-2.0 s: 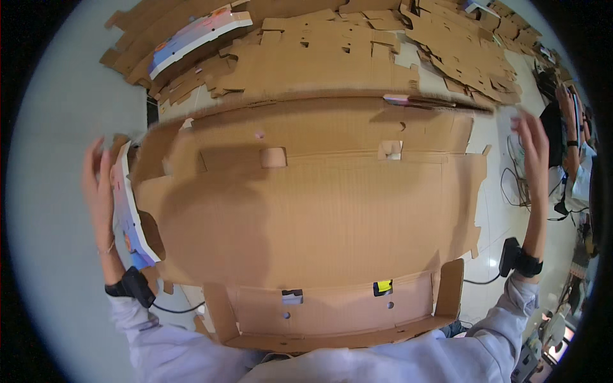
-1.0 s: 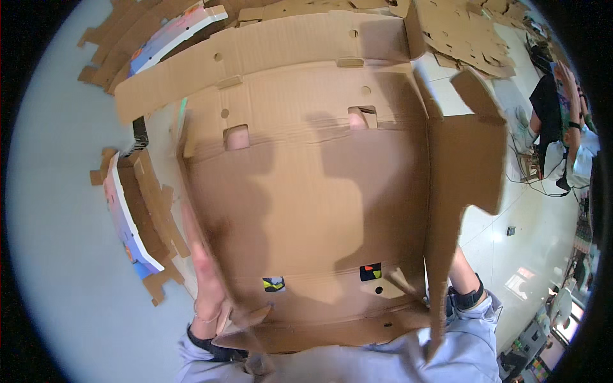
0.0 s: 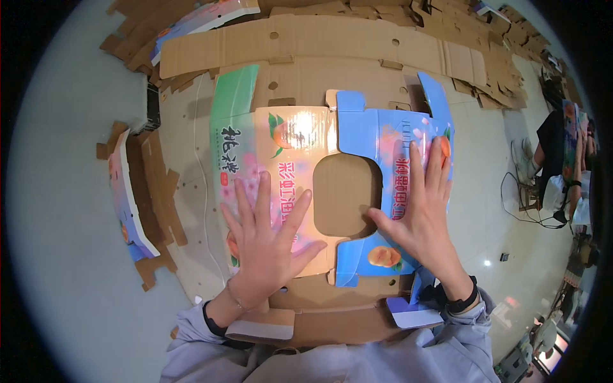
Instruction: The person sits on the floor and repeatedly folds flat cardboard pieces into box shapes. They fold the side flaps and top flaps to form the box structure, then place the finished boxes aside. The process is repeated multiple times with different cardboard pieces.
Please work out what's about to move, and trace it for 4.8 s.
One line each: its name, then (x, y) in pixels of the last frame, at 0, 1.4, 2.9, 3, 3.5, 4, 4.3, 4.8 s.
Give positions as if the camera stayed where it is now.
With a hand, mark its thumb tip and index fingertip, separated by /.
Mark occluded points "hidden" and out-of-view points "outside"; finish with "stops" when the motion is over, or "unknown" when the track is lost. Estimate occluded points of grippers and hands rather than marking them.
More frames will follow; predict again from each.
printed die-cut cardboard box blank: (335, 187) (315, 170) hidden outside (491, 54) stops
printed die-cut cardboard box blank: (330, 53) (330, 53) (330, 53) (330, 53) (330, 53) (330, 53) (339, 55) (342, 54)
left hand: (315, 247)/(300, 187) (199, 251)/(190, 227) (319, 206)/(313, 177) (325, 206)/(321, 183) (330, 207)/(337, 198) (331, 209)/(338, 197) (337, 209)/(342, 195) (340, 206)/(346, 195)
right hand: (378, 217)/(418, 145) (401, 307)/(398, 292) (549, 45)/(539, 43) (507, 38)/(497, 39) (363, 147)/(375, 143) (380, 146)/(395, 143) (376, 148)/(397, 141) (378, 138)/(387, 136)

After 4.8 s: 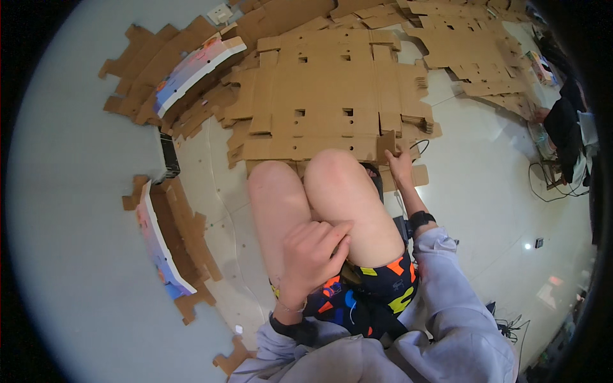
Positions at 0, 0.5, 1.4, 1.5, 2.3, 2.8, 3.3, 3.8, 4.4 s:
printed die-cut cardboard box blank: (324, 84) (283, 58) (244, 202) (247, 198) (243, 206) (304, 188) (308, 175) (321, 220) (339, 271)
left hand: (344, 238)/(347, 228) (349, 232)/(349, 224) (233, 300)/(220, 285) (242, 296)/(226, 279) (271, 275)/(252, 251) (290, 306)/(278, 289) (329, 292)/(324, 263) (325, 297)/(310, 284) (270, 302)/(274, 283)
right hand: (386, 152)/(395, 147) (377, 49)/(384, 68) (448, 271)/(452, 262) (437, 270)/(439, 258) (434, 220)/(434, 207) (389, 261)/(414, 245) (363, 295)/(366, 252) (349, 293)/(372, 267) (461, 174)/(458, 165)

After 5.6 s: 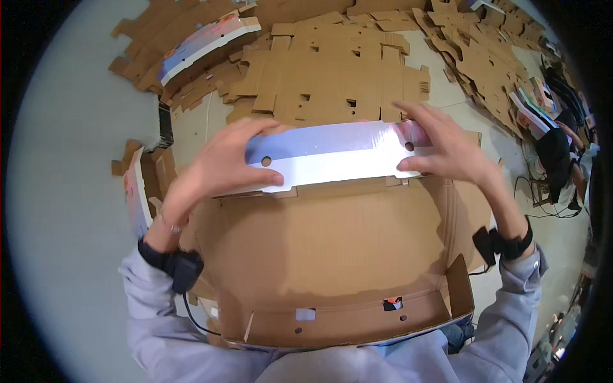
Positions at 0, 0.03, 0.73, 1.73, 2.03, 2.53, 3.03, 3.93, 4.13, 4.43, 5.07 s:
printed die-cut cardboard box blank: (335, 235) (334, 236) (334, 214) (327, 180) (342, 173) (340, 171) (343, 167) (325, 161) (317, 142) (285, 114) outside
left hand: (281, 179)/(280, 132) (284, 178)/(284, 131) (219, 153)/(213, 118) (251, 224)/(223, 183) (302, 219)/(276, 172) (170, 251)/(153, 181) (229, 214)/(191, 167) (206, 222)/(168, 195) (202, 225)/(164, 198) (194, 232)/(152, 218) (218, 140)/(152, 137)
right hand: (403, 163)/(407, 121) (405, 164)/(404, 122) (450, 120)/(452, 88) (438, 210)/(453, 176) (403, 209)/(431, 166) (478, 260)/(485, 241) (457, 185)/(479, 137) (405, 314)/(404, 296) (344, 317)/(338, 294) (290, 313)/(291, 276) (355, 212)/(354, 192)

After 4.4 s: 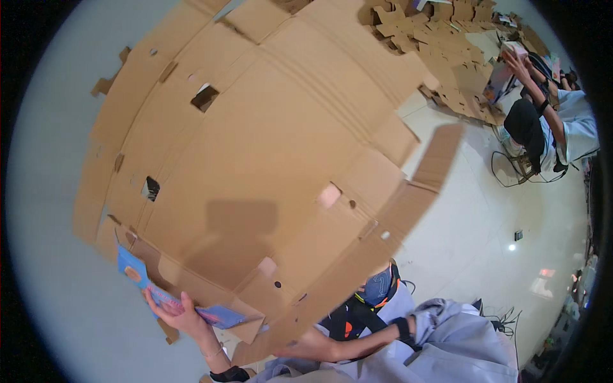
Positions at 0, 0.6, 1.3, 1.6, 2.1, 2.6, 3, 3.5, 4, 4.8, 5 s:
printed die-cut cardboard box blank: (239, 177) (233, 51) (448, 6) (445, 49) stops
printed die-cut cardboard box blank: (289, 111) (289, 111) (289, 111) (289, 111) (297, 109) (297, 106) (248, 60) (260, 114) (275, 141) (287, 158) (286, 164)
left hand: (182, 295)/(148, 288) (173, 234)/(128, 235) (301, 203)/(289, 174) (308, 215)/(299, 197) (297, 215)/(289, 205) (296, 211)/(287, 208) (278, 203)/(272, 195) (179, 245)/(179, 233) (237, 266)/(209, 244) (238, 283)/(226, 261) (280, 282)/(254, 246)
right hand: (274, 351)/(272, 319) (299, 266)/(299, 246) (465, 64)/(460, 70) (391, 154)/(393, 158) (370, 160)/(376, 167) (356, 160)/(364, 154) (376, 15)/(367, 15) (428, 258)/(434, 255) (367, 242)/(369, 211) (376, 236)/(380, 211) (363, 246)/(369, 209)

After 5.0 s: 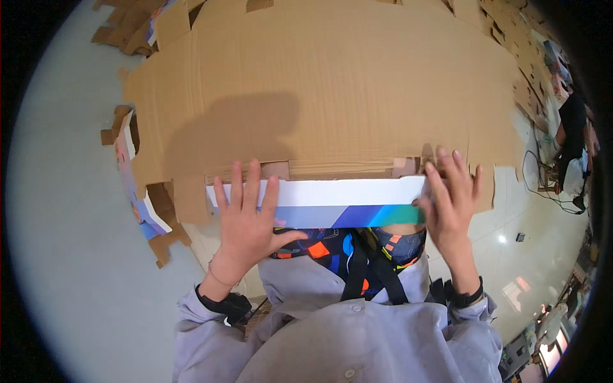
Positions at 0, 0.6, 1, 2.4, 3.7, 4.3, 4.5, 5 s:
printed die-cut cardboard box blank: (330, 77) (335, 140) (332, 131) (333, 189) (326, 198) (336, 190) (335, 197) (323, 165)
left hand: (297, 225)/(275, 175) (316, 264)/(294, 226) (323, 216)/(288, 202) (247, 70)/(239, 47) (236, 164)/(250, 144) (81, 137)/(70, 123) (156, 211)/(162, 208) (152, 252)/(157, 228)
right hand: (410, 202)/(431, 161) (389, 261)/(425, 230) (393, 199)/(415, 183) (438, 76)/(446, 48) (421, 148)/(423, 126) (550, 89)/(546, 78) (503, 186)/(500, 187) (482, 236)/(464, 184)

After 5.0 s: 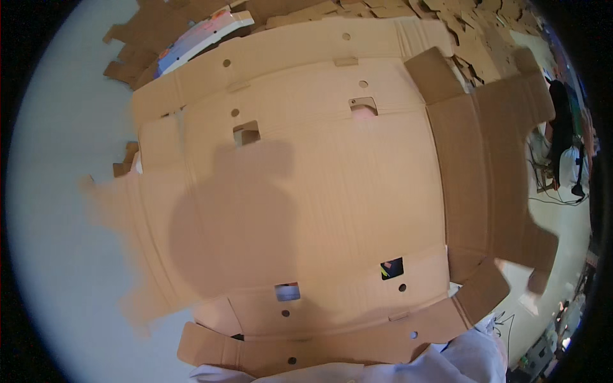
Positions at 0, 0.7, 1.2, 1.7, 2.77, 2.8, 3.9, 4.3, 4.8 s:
printed die-cut cardboard box blank: (316, 201) (324, 189) (320, 185) (322, 189) (263, 19) outside (455, 22) stops
left hand: (166, 285)/(170, 264) (308, 239)/(267, 186) (199, 227)/(156, 191) (195, 247)/(180, 220) (174, 213)/(177, 176) (169, 200)/(181, 151) (275, 220)/(275, 210) (278, 219)/(277, 212) (292, 219)/(292, 212)
right hand: (469, 243)/(449, 200) (376, 231)/(400, 168) (461, 191)/(484, 132) (485, 230)/(471, 228) (421, 186)/(418, 168) (456, 151)/(450, 139) (380, 149)/(394, 141) (383, 148)/(394, 152) (382, 107)/(393, 104)

